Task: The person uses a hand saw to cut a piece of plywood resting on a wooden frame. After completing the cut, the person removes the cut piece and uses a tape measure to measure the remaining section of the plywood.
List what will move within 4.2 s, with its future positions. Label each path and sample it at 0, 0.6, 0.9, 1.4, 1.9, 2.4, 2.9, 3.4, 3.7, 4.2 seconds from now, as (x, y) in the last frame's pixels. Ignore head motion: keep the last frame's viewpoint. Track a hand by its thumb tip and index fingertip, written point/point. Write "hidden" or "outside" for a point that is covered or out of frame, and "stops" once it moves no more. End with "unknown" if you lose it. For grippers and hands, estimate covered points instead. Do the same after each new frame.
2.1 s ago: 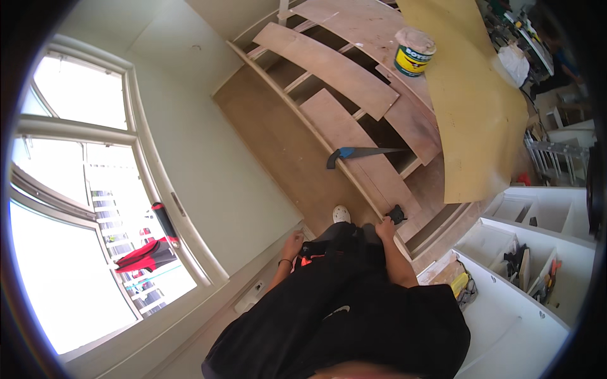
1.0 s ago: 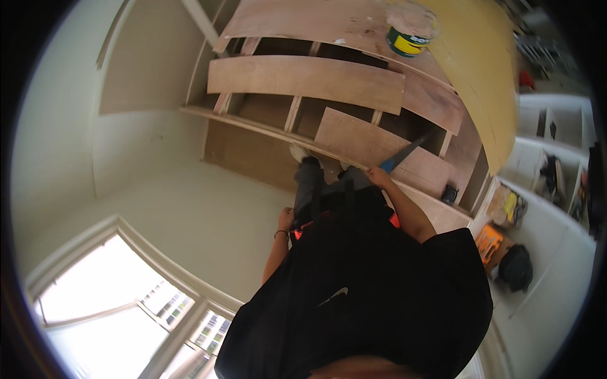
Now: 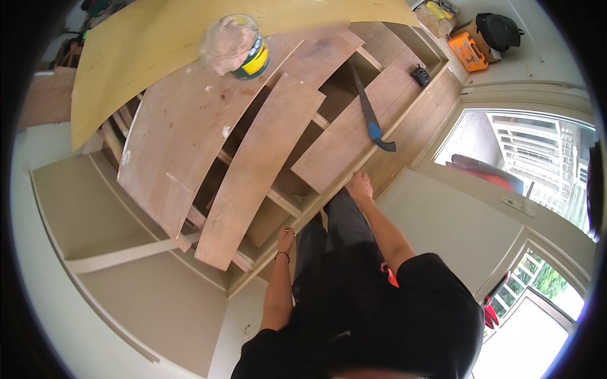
long tan plywood strip: (254, 161) (254, 161) (254, 161) (254, 161) (254, 161) (254, 161) (277, 174) (285, 191) (278, 185) (277, 180)
pinkish plywood plank: (360, 126) (362, 126) (365, 120) (376, 107) (381, 102) stops
left hand: (291, 229)/(290, 229) (303, 180)/(298, 189) (310, 175)/(305, 182) (324, 159)/(319, 164) (334, 152)/(327, 156) (274, 208)/(272, 211) (244, 219)/(231, 221) (249, 238)/(257, 239) (251, 241)/(254, 235) (245, 246)/(246, 240)
right hand: (350, 183)/(355, 174) (364, 129)/(379, 117) (367, 136)/(382, 128) (369, 131)/(383, 124) (369, 131)/(385, 121) (310, 147)/(313, 143) (312, 167)/(312, 160) (334, 160)/(330, 164) (329, 148)/(326, 150) (316, 153)/(318, 161)

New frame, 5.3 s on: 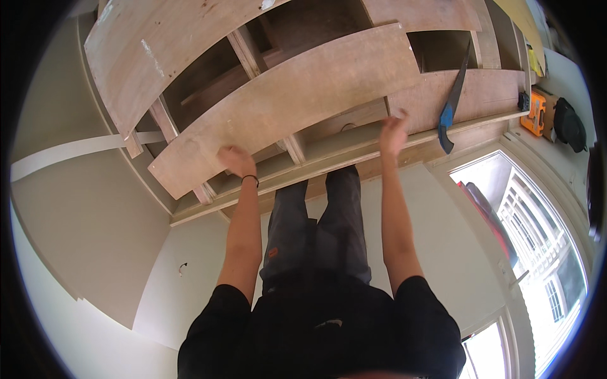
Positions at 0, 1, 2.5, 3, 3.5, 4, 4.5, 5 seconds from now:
hand saw with blue handle: (452, 101) (453, 99) (359, 105) (358, 115) (357, 117) (355, 118) stops
long tan plywood strip: (289, 99) (294, 94) (300, 106) stops
left hand: (235, 148)/(229, 148) (382, 115)/(390, 101) (315, 55)/(310, 71) stops
right hand: (386, 116)/(399, 109) (435, 135)/(449, 129) (369, 149)/(373, 149) (370, 163)/(374, 162) (370, 164)/(374, 164) (368, 164)/(373, 164) stops

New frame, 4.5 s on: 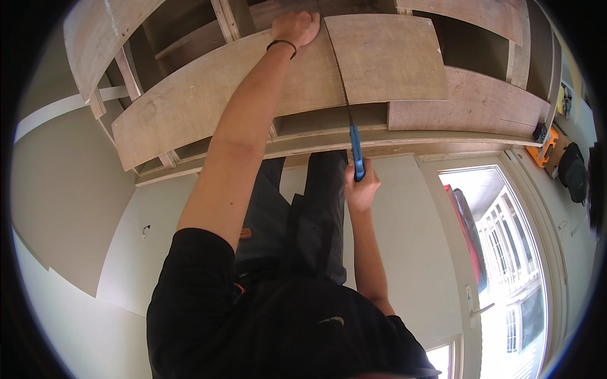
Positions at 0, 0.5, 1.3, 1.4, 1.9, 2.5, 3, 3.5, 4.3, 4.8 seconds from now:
hand saw with blue handle: (347, 101) (347, 103) (350, 130) (350, 136) (361, 97) (349, 88) (348, 92) (350, 95) (350, 99) (348, 104)
right hand: (350, 161)/(356, 161) (348, 160)/(354, 160) (351, 184)/(358, 181) (352, 188)/(359, 185) (361, 162)/(365, 163) (351, 137)/(358, 140) (350, 140)/(356, 145) (350, 143)/(356, 146) (348, 143)/(353, 146) (346, 149)/(352, 151)

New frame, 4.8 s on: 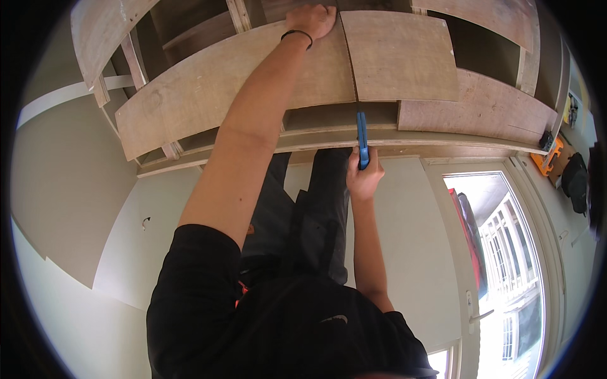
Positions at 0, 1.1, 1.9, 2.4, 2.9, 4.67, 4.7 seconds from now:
hand saw with blue handle: (358, 101) (359, 121) (365, 145) (377, 88) (365, 78) (344, 124) (345, 124)
long tan plywood strip: (292, 66) (293, 64) (293, 62) (292, 61) (288, 76) (281, 109) (281, 109)
left hand: (331, 7)/(318, 17) (331, 6)/(316, 14) (328, 6)/(315, 14) (329, 8)/(320, 19) (336, 25)/(323, 37) (329, 60)/(315, 75) (330, 60)/(315, 74)
right hand: (355, 146)/(361, 149) (356, 173)/(362, 171) (362, 204)/(367, 200) (373, 147)/(383, 144) (364, 136)/(374, 140) (343, 184)/(354, 183) (343, 185)/(354, 185)

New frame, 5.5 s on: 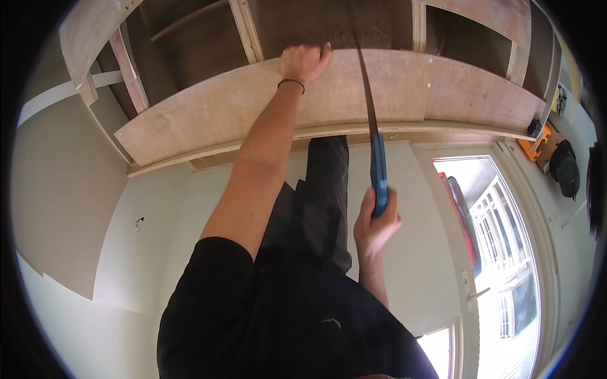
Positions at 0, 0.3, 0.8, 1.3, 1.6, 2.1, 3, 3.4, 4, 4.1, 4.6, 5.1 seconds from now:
hand saw with blue handle: (372, 116) (348, 104) (341, 78) (347, 122) (348, 117) (342, 95) (354, 147) (328, 33) (328, 27) (333, 53) (330, 38) (345, 119)
right hand: (365, 190)/(373, 189) (348, 159)/(357, 162) (343, 130)/(351, 139) (346, 187)/(355, 191) (346, 173)/(353, 181) (341, 150)/(348, 159) (352, 221)/(358, 227) (330, 69)/(339, 81) (331, 59)/(338, 73) (333, 94)/(340, 106) (329, 80)/(337, 91) (344, 168)/(352, 173)

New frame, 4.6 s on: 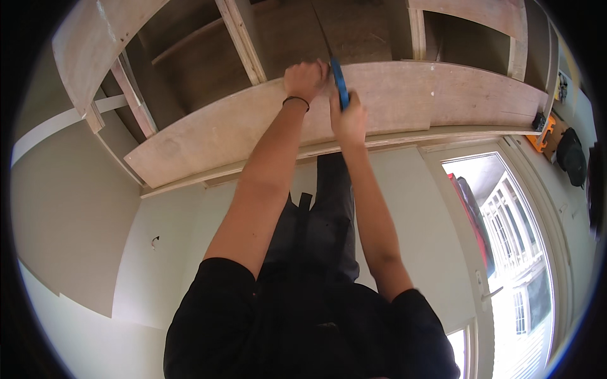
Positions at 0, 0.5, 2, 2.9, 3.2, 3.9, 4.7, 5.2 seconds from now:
hand saw with blue handle: (333, 59) (354, 139) (341, 84) (356, 149) (340, 85) (354, 157) (347, 127) (356, 166)
right hand: (335, 102)/(344, 111) (355, 188)/(364, 192) (343, 126)/(349, 132) (356, 198)/(363, 202) (344, 131)/(350, 138) (355, 213)/(360, 216) (347, 171)/(354, 177) (354, 223)/(361, 228)

